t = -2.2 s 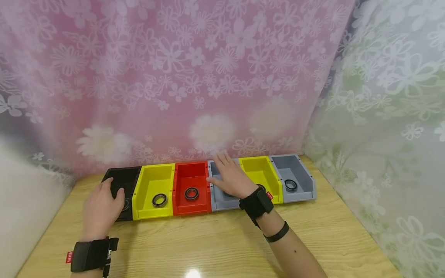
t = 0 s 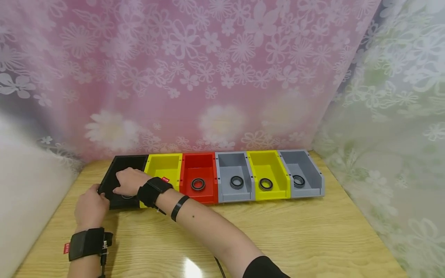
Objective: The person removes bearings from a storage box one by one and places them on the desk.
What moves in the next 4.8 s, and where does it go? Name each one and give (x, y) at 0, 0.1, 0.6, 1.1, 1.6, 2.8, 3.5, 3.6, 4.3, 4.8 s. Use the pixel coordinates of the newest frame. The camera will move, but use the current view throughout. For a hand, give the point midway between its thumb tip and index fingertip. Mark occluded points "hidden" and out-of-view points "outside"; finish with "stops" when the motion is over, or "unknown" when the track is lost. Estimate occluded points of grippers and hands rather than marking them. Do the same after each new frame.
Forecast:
black and silver ring bearing: (128, 194) (128, 194) hidden hidden hidden hidden (111, 182) (109, 182) (108, 212) (118, 228)
right hand: (121, 187) (122, 189) (126, 192) (127, 196) (127, 197) (126, 191) (117, 185) (115, 185) (115, 216) (124, 230)

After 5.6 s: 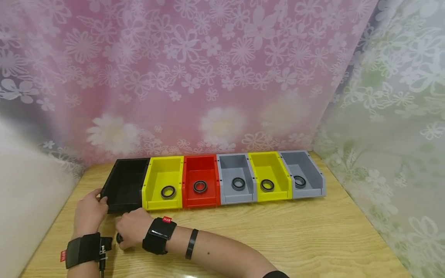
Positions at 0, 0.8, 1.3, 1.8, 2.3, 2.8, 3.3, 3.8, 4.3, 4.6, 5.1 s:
left hand: (106, 194) (106, 193) (106, 193) (107, 194) (107, 193) (107, 190) (131, 184) (147, 187) stops
right hand: (128, 240) (123, 237) (125, 232) (128, 208) (138, 179) (146, 171) (151, 170) (155, 172) (155, 174) (159, 181) (161, 189)

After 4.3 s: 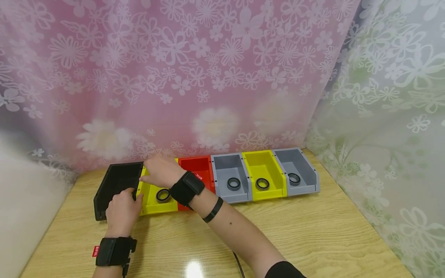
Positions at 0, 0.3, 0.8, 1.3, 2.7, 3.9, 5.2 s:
black and silver ring bearing: (163, 195) (163, 195) (163, 195) hidden hidden (153, 216) (154, 246)
right hand: (149, 178) (153, 185) (155, 193) (160, 194) (154, 192) (160, 221) (160, 248)

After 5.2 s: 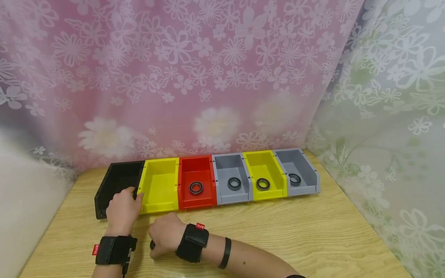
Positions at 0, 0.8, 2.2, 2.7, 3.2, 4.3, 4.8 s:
left hand: (141, 192) (141, 192) (141, 192) (141, 192) (144, 186) (183, 194) (183, 193)
right hand: (160, 247) (159, 245) (169, 199) (181, 175) (188, 171) (194, 168) (189, 170)

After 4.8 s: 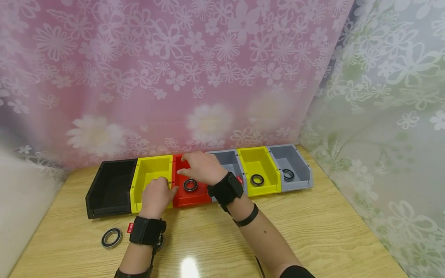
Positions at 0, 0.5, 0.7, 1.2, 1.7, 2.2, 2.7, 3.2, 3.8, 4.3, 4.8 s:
black and silver ring bearing: (191, 185) (191, 185) (191, 185) (190, 187) (188, 190) (187, 187) (186, 184) (185, 181) (186, 175) (186, 180) (186, 196)
right hand: (183, 167) (185, 180) (186, 183) (188, 187) (191, 188) (190, 187) (191, 190) (188, 185) (191, 179) (192, 185) (191, 201)

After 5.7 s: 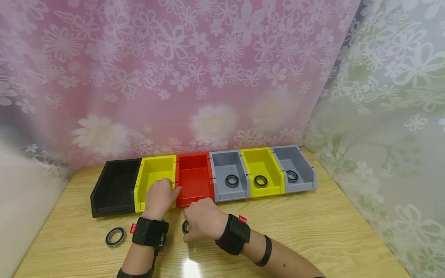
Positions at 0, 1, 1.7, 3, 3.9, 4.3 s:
black and silver ring bearing: (188, 227) (192, 232) (193, 233) (197, 232) stops
right hand: (193, 231) (198, 235) (197, 235) (196, 226) (193, 188) (200, 176)

